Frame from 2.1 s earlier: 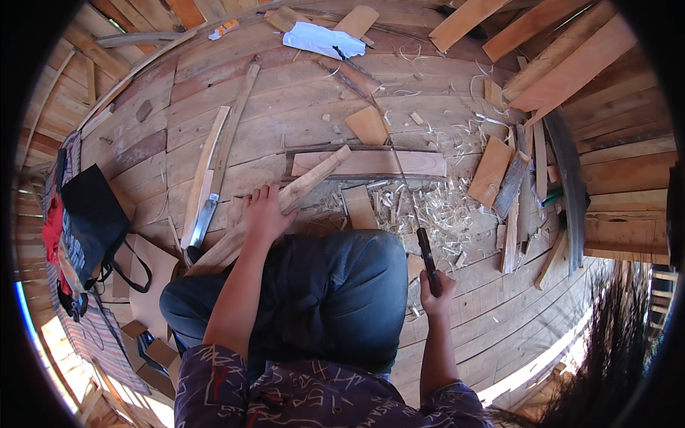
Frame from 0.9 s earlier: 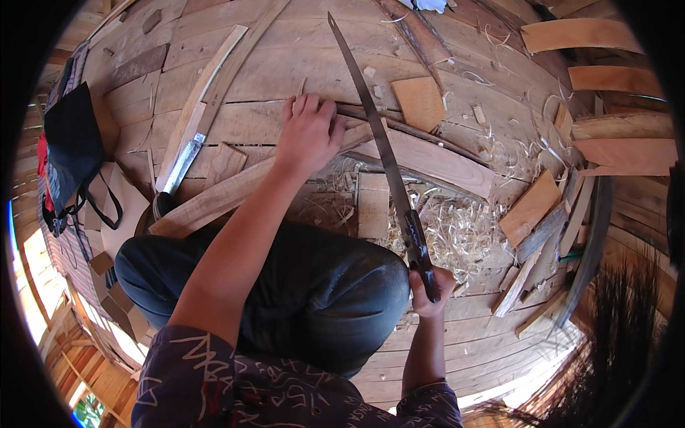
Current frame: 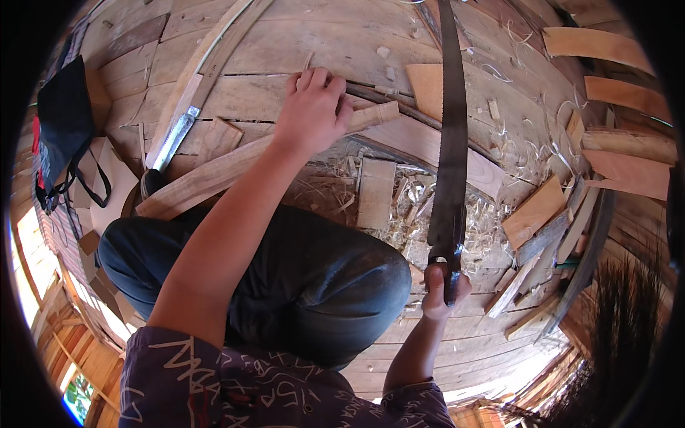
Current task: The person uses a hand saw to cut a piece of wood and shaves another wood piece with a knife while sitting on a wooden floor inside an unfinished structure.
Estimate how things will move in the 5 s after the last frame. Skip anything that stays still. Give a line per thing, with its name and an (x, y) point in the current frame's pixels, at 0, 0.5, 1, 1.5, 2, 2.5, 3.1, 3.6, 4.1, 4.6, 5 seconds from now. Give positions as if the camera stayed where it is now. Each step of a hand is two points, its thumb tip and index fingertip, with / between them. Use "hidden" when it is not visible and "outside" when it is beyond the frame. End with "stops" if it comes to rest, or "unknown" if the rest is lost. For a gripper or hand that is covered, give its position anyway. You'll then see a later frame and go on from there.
hand saw with dark handle: (453, 155) (404, 154) (414, 161) (418, 159) (420, 172) (418, 154) (421, 156) (424, 177) (415, 137) (418, 176) (407, 133)
long narrow wooden plank: (257, 157) (254, 155) (254, 154) (257, 153) (257, 152) (255, 151) (257, 147) stops
left hand: (346, 99)/(339, 91) (346, 99)/(340, 85) (345, 100)/(340, 84) (349, 100)/(341, 79) (347, 99)/(341, 79) (345, 97)/(342, 77) (347, 89)/(341, 74) (347, 84)/(334, 75) stops
right hand: (430, 270)/(430, 276) (411, 262)/(414, 268) (421, 268)/(426, 271) (423, 267)/(427, 273) (426, 286)/(431, 294) (420, 247)/(425, 262) (421, 250)/(424, 262) (424, 280)/(431, 293) (419, 215)/(431, 237) (418, 274)/(425, 290) (406, 212)/(419, 235)

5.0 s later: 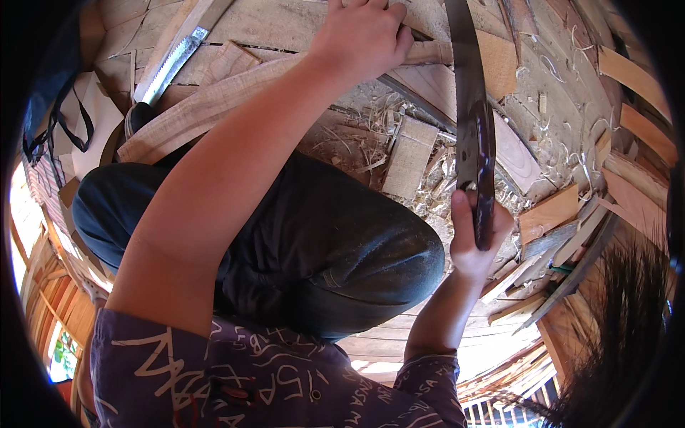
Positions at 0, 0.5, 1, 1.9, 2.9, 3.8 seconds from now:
hand saw with dark handle: (472, 105) (471, 148) (473, 136) (478, 133) (456, 150) (440, 143)
long narrow wooden plank: (272, 76) (275, 72) (274, 75) (271, 73) (237, 92) (302, 51)
left hand: (405, 30)/(391, 14) (406, 29)/(393, 12) (409, 29)/(394, 14) (410, 24)/(393, 14) (306, 93)/(307, 47) (228, 96)/(229, 54)
right hand: (453, 192)/(460, 221) (449, 259)/(451, 274) (453, 242)/(454, 260) (455, 252)/(456, 266) (435, 241)/(438, 264) (393, 226)/(409, 225)

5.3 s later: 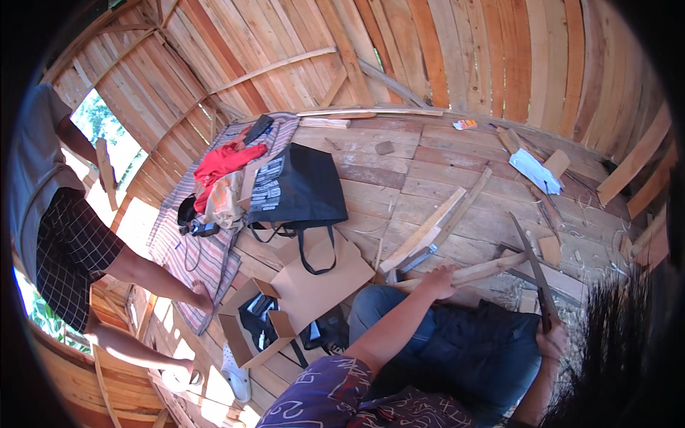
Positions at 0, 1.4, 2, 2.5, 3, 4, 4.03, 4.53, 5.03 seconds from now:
hand saw with dark handle: (538, 276) (537, 283) (536, 294) (540, 280) (540, 278) (543, 288) (543, 283) (544, 293) (548, 290)
left hand: (452, 289)/(451, 267) (506, 251)/(500, 240) (501, 248)/(492, 241) (505, 247)/(495, 244) (503, 248)/(491, 242) stops
right hand: (544, 321)/(546, 325) (548, 332)/(551, 345) (546, 343)/(550, 350) (546, 316)/(552, 327) (546, 312)/(549, 322) (550, 325)/(553, 334) (549, 317)/(553, 327) (549, 326)/(552, 335) (560, 321)/(558, 332)

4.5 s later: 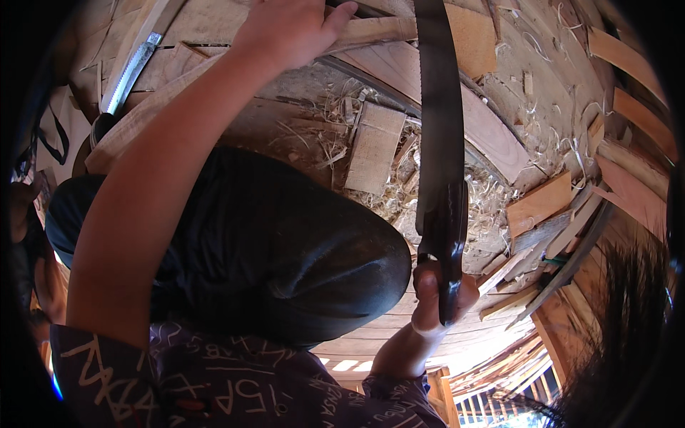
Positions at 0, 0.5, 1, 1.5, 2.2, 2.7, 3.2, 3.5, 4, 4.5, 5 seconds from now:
hand saw with dark handle: (442, 155) (455, 150) (457, 146) (456, 133) (443, 82) (456, 103) (460, 105) (452, 90) (468, 99) (453, 69) (443, 64)
right hand: (420, 262)/(421, 278) (448, 272)/(440, 271) (445, 280)/(446, 288) (451, 269)/(454, 275) (452, 212)/(459, 235) (454, 254)/(458, 269) (464, 261)/(456, 278) (446, 248)/(443, 251) (469, 249)/(465, 252) (467, 193)/(472, 227) (459, 190)/(459, 222)

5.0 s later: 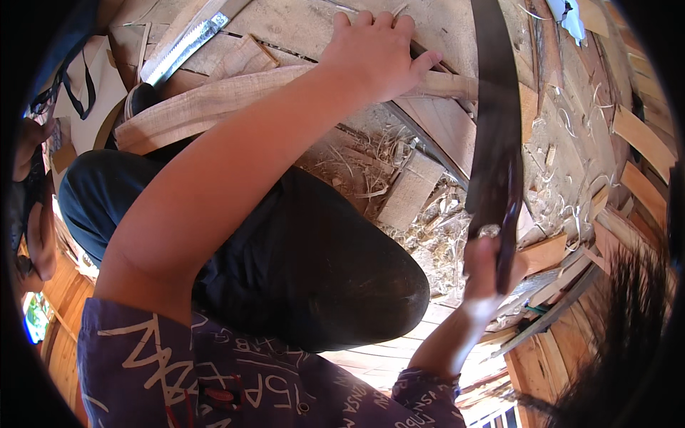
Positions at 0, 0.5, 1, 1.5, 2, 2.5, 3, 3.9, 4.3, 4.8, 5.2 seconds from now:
hand saw with dark handle: (498, 139) (501, 164) (498, 154) (509, 124) (490, 198) (499, 190) (502, 171) (489, 206) (501, 165) (501, 164) (497, 161)
long narrow wooden plank: (284, 79) (283, 79) (287, 78) (288, 72) (292, 72) (288, 66) (297, 69) (287, 61) (291, 63) stops
left hand: (436, 54)/(402, 26) (438, 59)/(400, 28) (439, 58)/(403, 31) (443, 57)/(408, 27) (447, 57)/(405, 32) (445, 49)/(404, 16) (452, 58)/(408, 32) (447, 52)/(407, 34) (453, 55)/(409, 29) (439, 48)/(419, 28) (440, 53)/(427, 48)
right hand: (483, 251)/(474, 274) (473, 293)/(463, 300) (474, 268)/(465, 283) (501, 222)/(494, 251) (459, 314)/(450, 327) (469, 302)/(466, 310) (479, 257)/(470, 283) (449, 323)/(444, 332) (483, 260)/(478, 274) (479, 264)/(475, 279) (483, 264)/(475, 289)

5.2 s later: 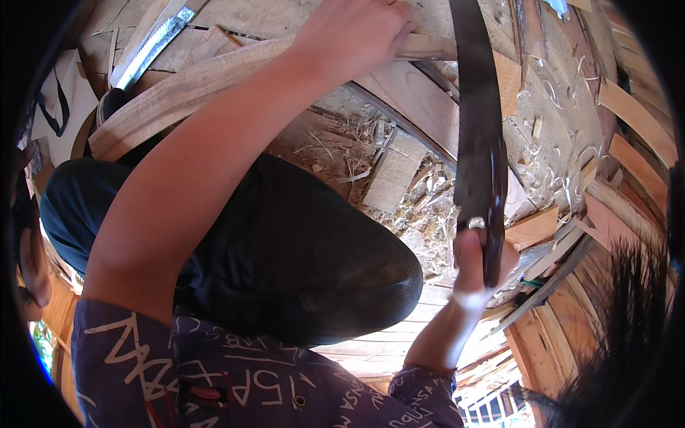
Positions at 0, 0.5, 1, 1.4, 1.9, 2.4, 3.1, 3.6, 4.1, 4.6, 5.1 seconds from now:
hand saw with dark handle: (481, 134) (481, 144) (481, 164) (481, 159) (483, 145) (468, 198) (456, 220) (456, 217) (462, 215) (467, 217) (471, 197)
long narrow wooden plank: (262, 52) (263, 55) (266, 55) (265, 47) (260, 41) (278, 79) (276, 88) (275, 88) (272, 86) (277, 81) (273, 90)
left hand: (413, 28)/(399, 24) (417, 27)/(396, 24) (415, 24)/(399, 24) (410, 15)/(389, 17) (410, 10)/(387, 12) (431, 70)/(408, 62) (422, 72)/(399, 67) (420, 71)/(398, 66) (425, 73)/(402, 68) (425, 74)/(403, 71) (428, 81)/(405, 70)
right hand: (475, 240)/(469, 266) (469, 255)/(460, 272) (459, 280)/(457, 291) (457, 281)/(451, 291) (477, 247)/(467, 268) (422, 338)/(421, 344) (411, 338)/(410, 335) (414, 334)/(413, 334) (425, 331)/(425, 326) (430, 334)/(432, 323) (429, 316)/(431, 317)

